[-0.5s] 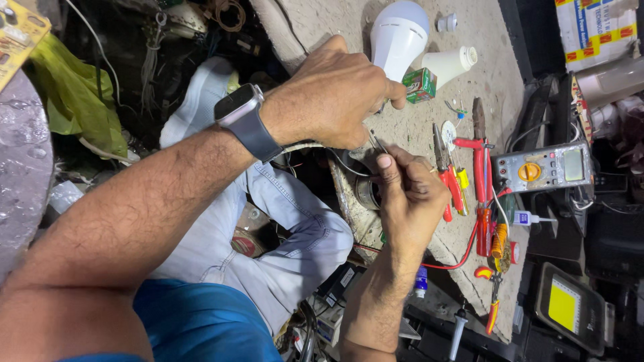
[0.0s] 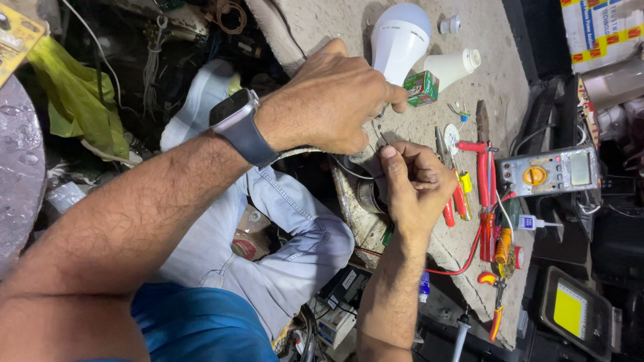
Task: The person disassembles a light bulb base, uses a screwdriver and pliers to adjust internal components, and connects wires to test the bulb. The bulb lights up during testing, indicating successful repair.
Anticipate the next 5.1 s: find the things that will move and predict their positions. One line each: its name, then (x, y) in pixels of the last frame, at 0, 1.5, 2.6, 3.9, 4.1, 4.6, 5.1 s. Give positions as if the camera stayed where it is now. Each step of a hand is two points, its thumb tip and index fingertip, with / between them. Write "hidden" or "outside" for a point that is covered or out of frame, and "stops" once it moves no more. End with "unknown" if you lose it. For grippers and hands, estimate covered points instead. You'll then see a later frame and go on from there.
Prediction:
right hand: (391, 152)/(393, 151) (387, 147)/(389, 147) (387, 147)/(389, 148) (385, 142)/(391, 143) (386, 139)/(393, 137) (390, 137)/(394, 139) (394, 135)/(397, 138)

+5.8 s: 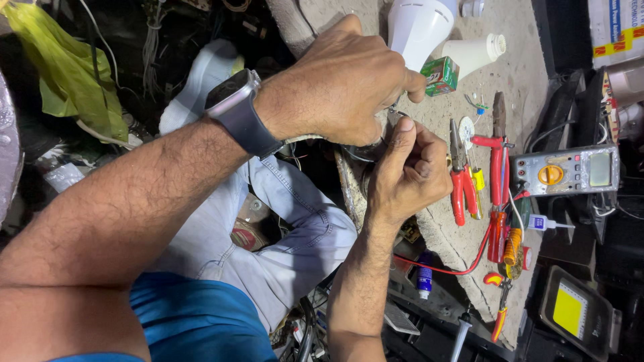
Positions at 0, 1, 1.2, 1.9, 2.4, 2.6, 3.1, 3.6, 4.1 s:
left hand: (377, 122)/(410, 102) (380, 122)/(411, 103) (382, 122)/(412, 102) (379, 126)/(411, 102) (378, 125)/(412, 99) (374, 128)/(411, 100) (366, 120)/(410, 97) (370, 116)/(410, 96) (363, 111)/(417, 86)
right hand: (407, 121)/(408, 128) (403, 132)/(405, 139) (400, 132)/(403, 139) (395, 131)/(398, 137) (394, 128)/(397, 134) (392, 128)/(395, 134) (395, 124)/(398, 129) stops

